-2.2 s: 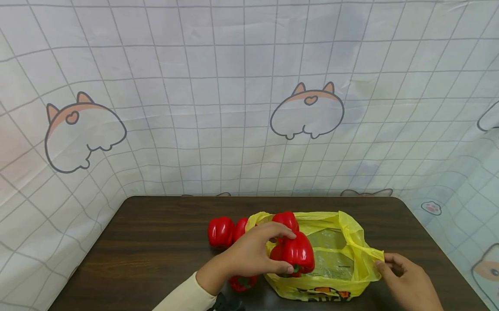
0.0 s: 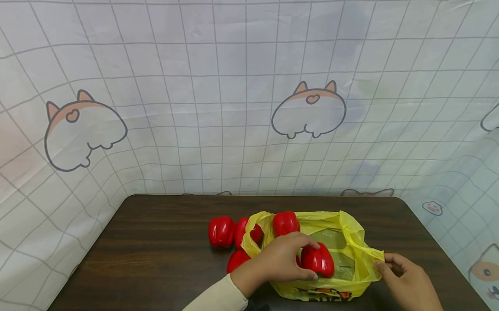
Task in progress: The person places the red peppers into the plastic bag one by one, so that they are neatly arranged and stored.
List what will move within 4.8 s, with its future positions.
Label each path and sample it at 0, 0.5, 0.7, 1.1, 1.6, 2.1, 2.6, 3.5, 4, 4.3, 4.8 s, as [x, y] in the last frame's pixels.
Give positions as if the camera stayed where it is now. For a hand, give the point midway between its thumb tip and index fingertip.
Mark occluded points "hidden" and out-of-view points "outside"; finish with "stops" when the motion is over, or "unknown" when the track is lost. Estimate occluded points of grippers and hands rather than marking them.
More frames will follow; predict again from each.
left hand: [314, 259] [315, 263] [314, 264] [310, 262] [292, 253] [272, 240] [249, 233] [223, 228] [217, 226] stops

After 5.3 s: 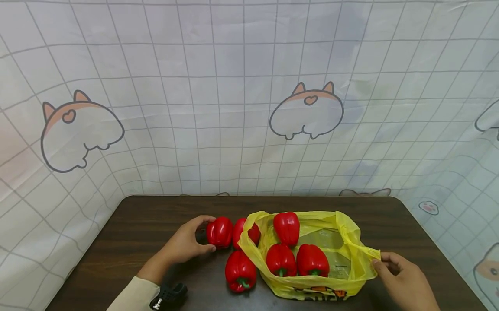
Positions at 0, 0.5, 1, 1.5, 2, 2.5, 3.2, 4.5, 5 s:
red bell pepper: [219, 232] [215, 225] [216, 218] [228, 212] [244, 209] [262, 210] [281, 212] [306, 223] [311, 226]
left hand: [217, 230] [212, 224] [214, 218] [225, 212] [239, 209] [256, 210] [276, 213] [302, 220] [308, 224]

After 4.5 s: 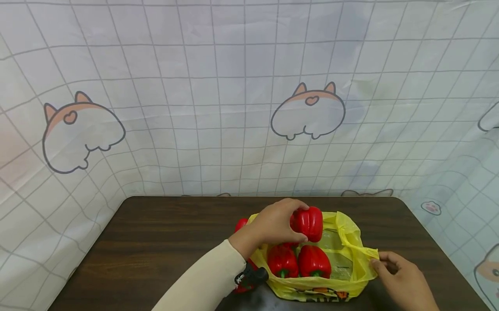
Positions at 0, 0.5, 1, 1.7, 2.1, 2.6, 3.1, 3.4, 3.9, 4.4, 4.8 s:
left hand: [304, 221] [310, 225] [307, 226] [304, 226] [299, 229] [299, 225] [283, 223] [271, 225] [249, 227] [233, 237] [232, 252]

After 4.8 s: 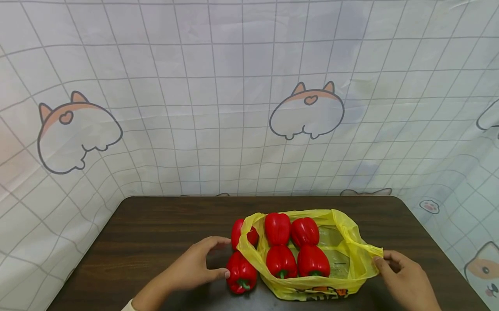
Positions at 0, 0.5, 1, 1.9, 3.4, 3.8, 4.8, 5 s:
red bell pepper: [242, 273] [242, 273] [241, 272] [229, 266] [252, 246] [267, 244] [293, 248] [300, 248]
left hand: [231, 252] [234, 261] [236, 264] [224, 259] [246, 241] [260, 240] [287, 242] [293, 241]

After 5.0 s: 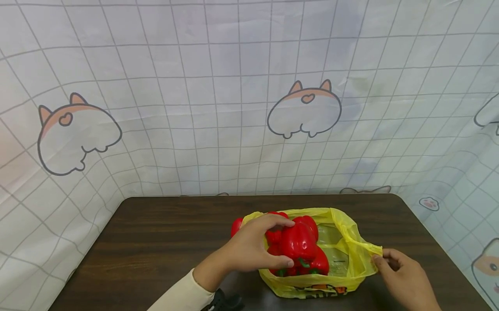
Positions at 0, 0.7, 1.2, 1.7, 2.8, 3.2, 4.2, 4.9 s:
red bell pepper: [298, 244] [313, 245] [321, 247] [331, 247] [344, 253] [346, 256] stops
left hand: [291, 239] [306, 241] [313, 241] [322, 242] [338, 248] [339, 252] [337, 260] [302, 240]

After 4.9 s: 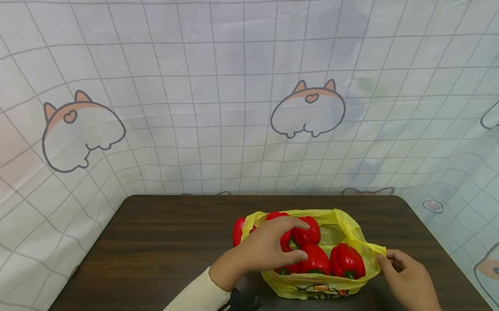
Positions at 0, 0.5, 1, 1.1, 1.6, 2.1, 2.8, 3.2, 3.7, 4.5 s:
red bell pepper: [240, 231] [240, 231] [240, 231] [240, 231] [240, 231] [240, 231] [246, 232] [246, 232] [238, 223] [237, 203]
left hand: [305, 240] [278, 227] [255, 220] [252, 220] [235, 219] [235, 226] [243, 230] [243, 232] [233, 222] [233, 206]

